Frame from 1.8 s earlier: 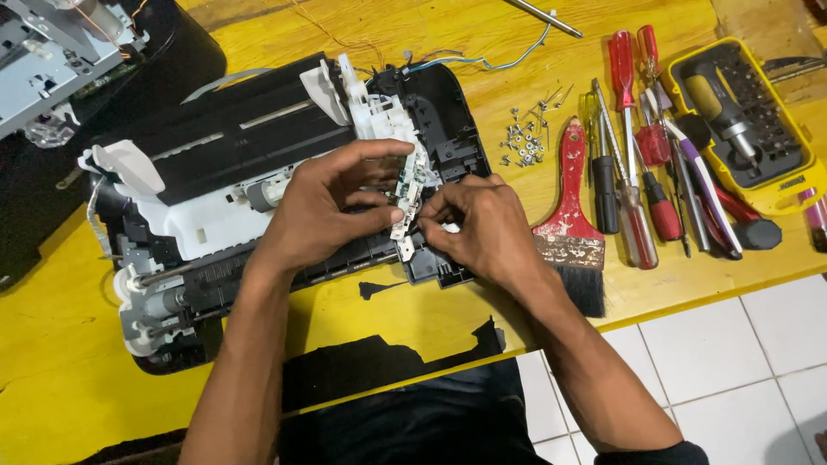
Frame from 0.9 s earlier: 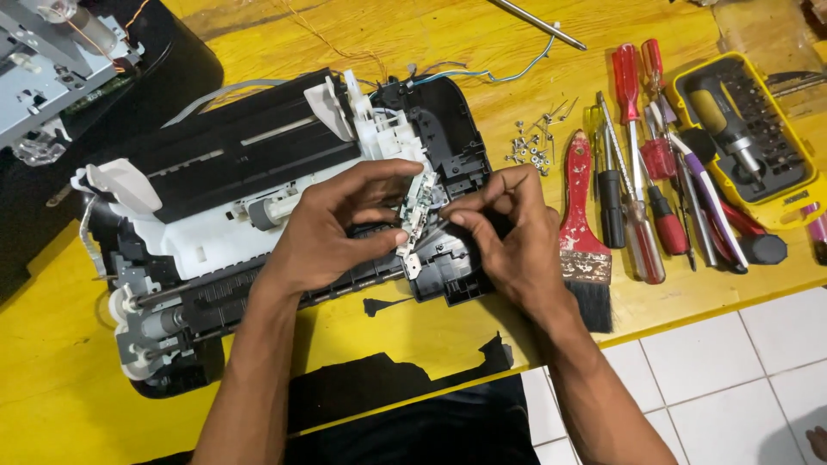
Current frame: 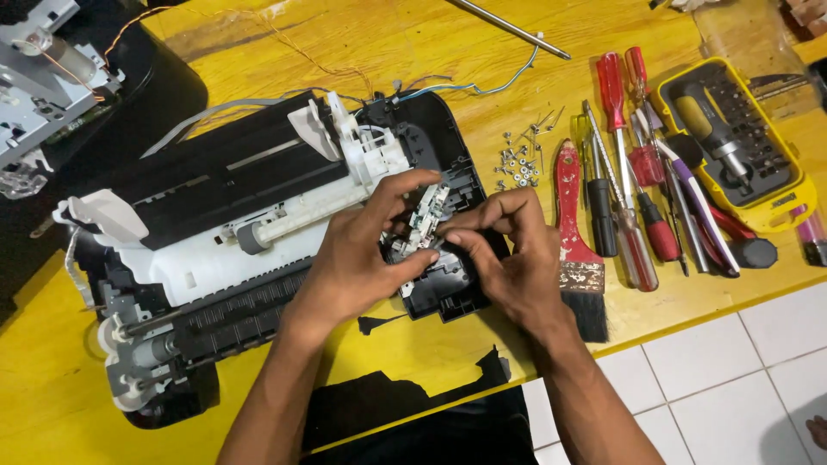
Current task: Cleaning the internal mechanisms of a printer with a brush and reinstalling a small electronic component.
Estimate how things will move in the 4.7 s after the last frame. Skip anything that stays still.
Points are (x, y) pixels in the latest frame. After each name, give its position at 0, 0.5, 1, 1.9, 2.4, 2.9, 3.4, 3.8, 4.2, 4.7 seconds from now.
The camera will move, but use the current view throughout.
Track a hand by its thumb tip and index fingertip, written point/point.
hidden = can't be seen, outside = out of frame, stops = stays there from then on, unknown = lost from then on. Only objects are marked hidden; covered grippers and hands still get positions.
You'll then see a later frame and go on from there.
small white plastic printer mechanism: (426, 218) (424, 211) (419, 204) (417, 205) (416, 213) (421, 216) (423, 223) (423, 231) (424, 236) (424, 241)
left hand: (432, 258)/(438, 169) (435, 242)/(434, 167) (421, 245)/(432, 158) (426, 246)/(430, 161) (411, 255)/(420, 153) (413, 256)/(416, 150) (416, 266)/(429, 173) (416, 272)/(432, 196) (416, 279)/(435, 203) (408, 277)/(436, 208)
right hand: (455, 229)/(482, 220) (436, 232)/(466, 211) (433, 250)/(440, 236) (434, 253)/(436, 247) (444, 253)/(454, 243) (444, 247)/(454, 237) (441, 251)/(451, 242) (443, 252)/(452, 247) (441, 259)/(449, 252) (430, 276)/(440, 266)

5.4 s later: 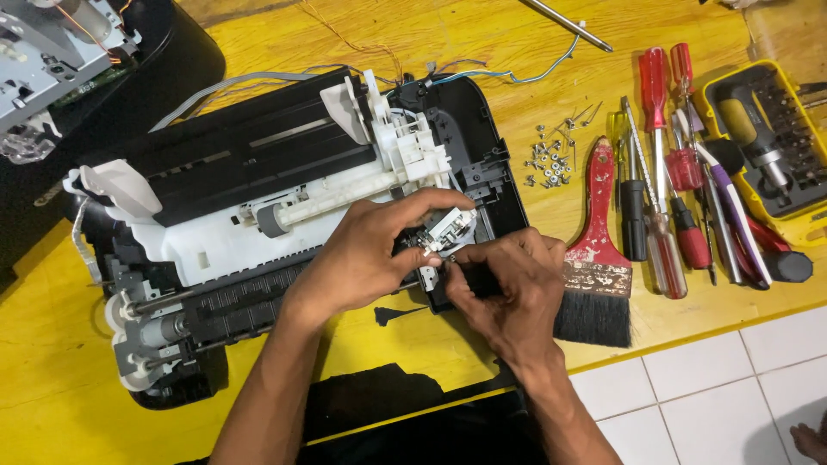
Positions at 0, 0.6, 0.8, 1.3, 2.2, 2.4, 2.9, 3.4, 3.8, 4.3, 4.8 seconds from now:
small white plastic printer mechanism: (447, 230) (457, 233) (456, 235) (453, 233) (485, 233) (466, 235) (457, 215) stops
left hand: (420, 264)/(463, 200) (445, 279)/(472, 197) (449, 281)/(473, 195) (435, 276)/(466, 195) (464, 262)/(488, 200) (434, 259)/(473, 205) (427, 248)/(465, 176) (423, 236)/(462, 166) (419, 234)/(464, 171) (420, 231)/(462, 174) (426, 233)/(462, 176)
right hand: (448, 268)/(455, 256) (448, 285)/(454, 286) (458, 288)/(468, 287) (453, 301)/(466, 299) (451, 301)/(459, 296) (452, 300)/(461, 295) (452, 265)/(464, 258) (447, 258)/(463, 251) (444, 259)/(457, 250) (443, 258)/(454, 249) (453, 252)/(466, 240)

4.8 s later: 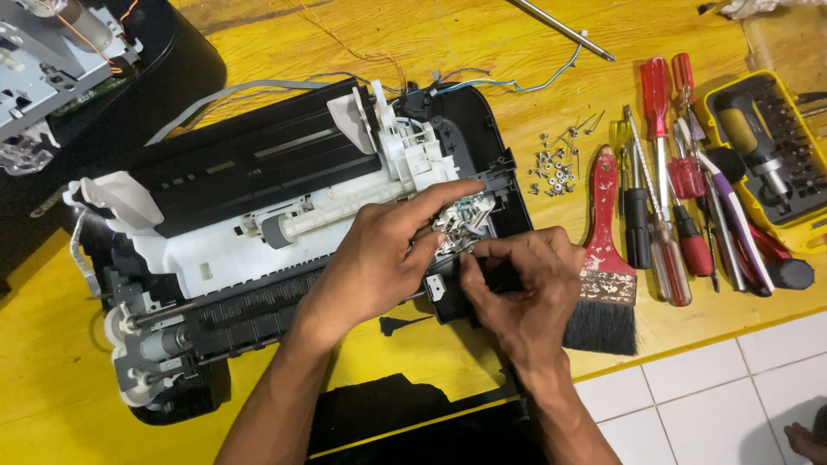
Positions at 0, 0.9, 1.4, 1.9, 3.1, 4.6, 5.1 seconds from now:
small white plastic printer mechanism: (464, 220) (463, 219) (460, 221) (470, 224) (501, 243) (518, 257) (538, 235)
left hand: (435, 241)/(472, 185) (436, 239)/(471, 183) (428, 239)/(470, 186) (450, 254)/(476, 189) (476, 275)/(479, 227) (492, 224)/(506, 225) (532, 216)/(543, 211)
right hand: (461, 260)/(474, 248) (458, 264)/(469, 255) (458, 267)/(468, 256) (455, 287)/(463, 282) (465, 297)/(472, 293) (453, 310)/(456, 306) (459, 310)/(461, 308)

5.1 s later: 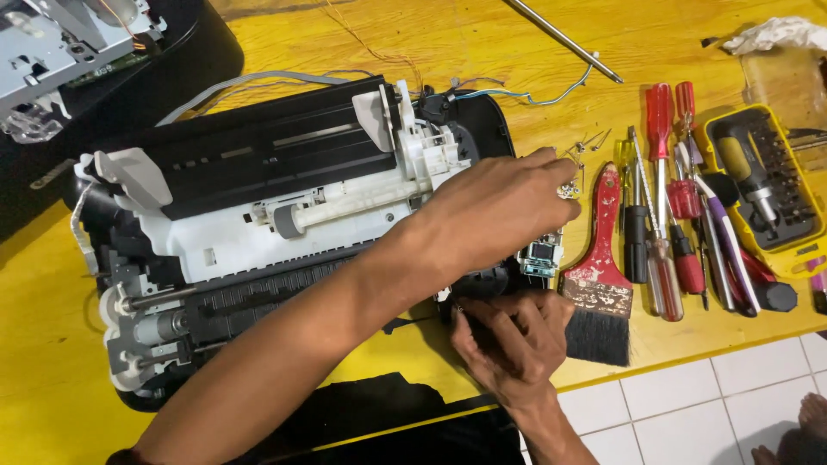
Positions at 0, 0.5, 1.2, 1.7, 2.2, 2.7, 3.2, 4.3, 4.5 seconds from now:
small white plastic printer mechanism: (544, 240) (556, 222) (531, 224) (531, 224) (531, 224) (540, 222) (536, 233) (511, 261) (512, 260)
left hand: (539, 222)/(549, 218) (527, 238)/(539, 212) (451, 314)/(449, 288) (442, 294)/(442, 295) (433, 259)/(439, 260) (495, 267)/(477, 263) (500, 296)/(478, 285) (460, 218)/(480, 210) (455, 211)/(470, 207)
right hand: (462, 310)/(465, 308) (454, 325)/(474, 306) (445, 311)/(458, 295) (453, 303)/(466, 292) (492, 325)/(499, 300) (544, 220)/(554, 158) (529, 209)/(550, 200) (524, 251)/(532, 235) (526, 252)/(536, 235)

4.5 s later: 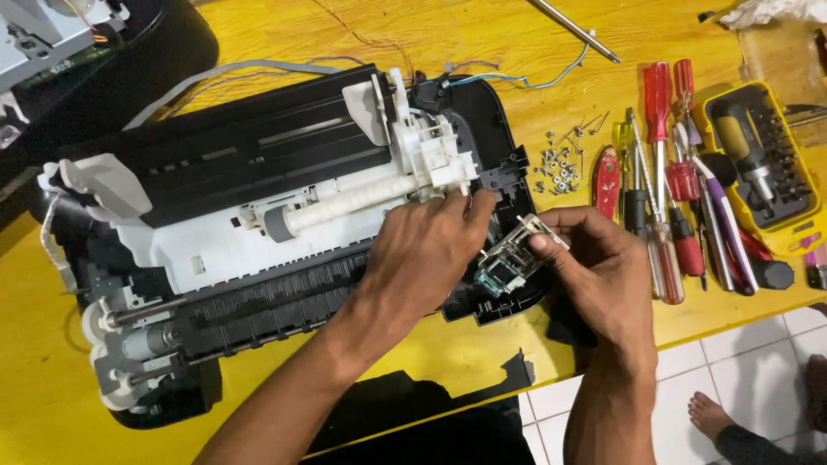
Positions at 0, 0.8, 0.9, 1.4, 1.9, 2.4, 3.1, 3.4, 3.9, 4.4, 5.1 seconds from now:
small white plastic printer mechanism: (517, 256) (519, 261) (519, 262) (511, 265) (516, 267) (521, 266) (515, 268) (511, 267) (506, 263) (496, 263) (504, 264)
left hand: (457, 207)/(473, 203) (474, 224)/(471, 229) (474, 225)/(471, 231) (467, 217)/(474, 220) (468, 229)/(460, 241) (479, 224)/(466, 231) (481, 225)/(468, 238) (475, 215)/(477, 234) (446, 229)/(470, 242) (418, 247)/(431, 240) (443, 234)/(436, 245)
right hand: (530, 247)/(539, 228) (538, 241)/(545, 241) (539, 241)/(546, 241) (530, 248)/(536, 240) (531, 249)/(544, 241) (545, 243)/(549, 242) (525, 247)/(537, 247) (523, 251)/(537, 250) (522, 251)/(533, 247) (523, 246)/(536, 237) (539, 250)/(546, 240)

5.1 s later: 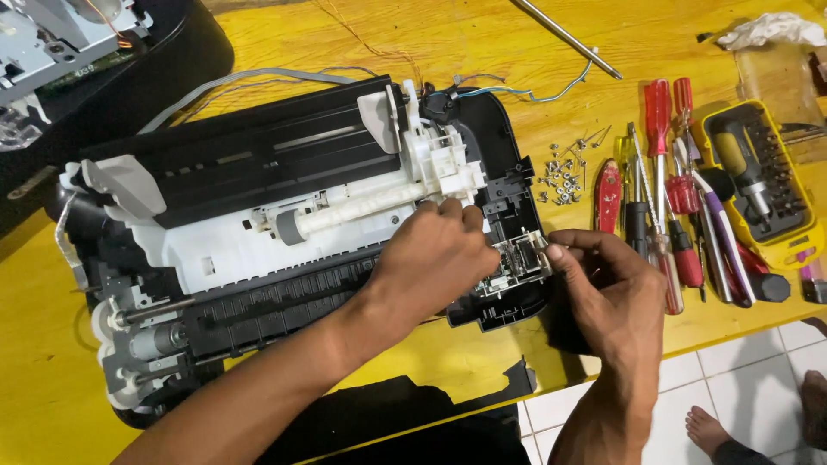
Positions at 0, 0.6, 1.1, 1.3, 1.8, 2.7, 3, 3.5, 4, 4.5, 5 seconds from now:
small white plastic printer mechanism: (516, 264) (518, 260) (518, 259) (521, 261) (517, 261) (498, 272) (498, 272) (498, 272) (498, 272) (544, 260) (534, 236)
tiny metal spring: hidden hidden hidden hidden hidden hidden hidden hidden hidden (580, 267) (497, 290)
left hand: (454, 234)/(447, 244) (439, 246)/(446, 255) (449, 240)/(453, 250) (460, 241)/(454, 254) (473, 237)/(464, 246) (437, 243)/(449, 249) (460, 240)/(470, 229) (438, 245)/(437, 238) (519, 336)/(496, 261) (516, 291)/(515, 263) (500, 269)/(484, 234)
right hand: (549, 252)/(556, 242) (568, 267)/(570, 255) (566, 271)/(567, 257) (568, 273)/(572, 257) (557, 272)/(558, 258) (519, 242)/(525, 217) (492, 259)/(496, 232) (494, 262)/(472, 244) (501, 257)/(487, 238) (597, 285)/(607, 255) (510, 296)/(511, 284)

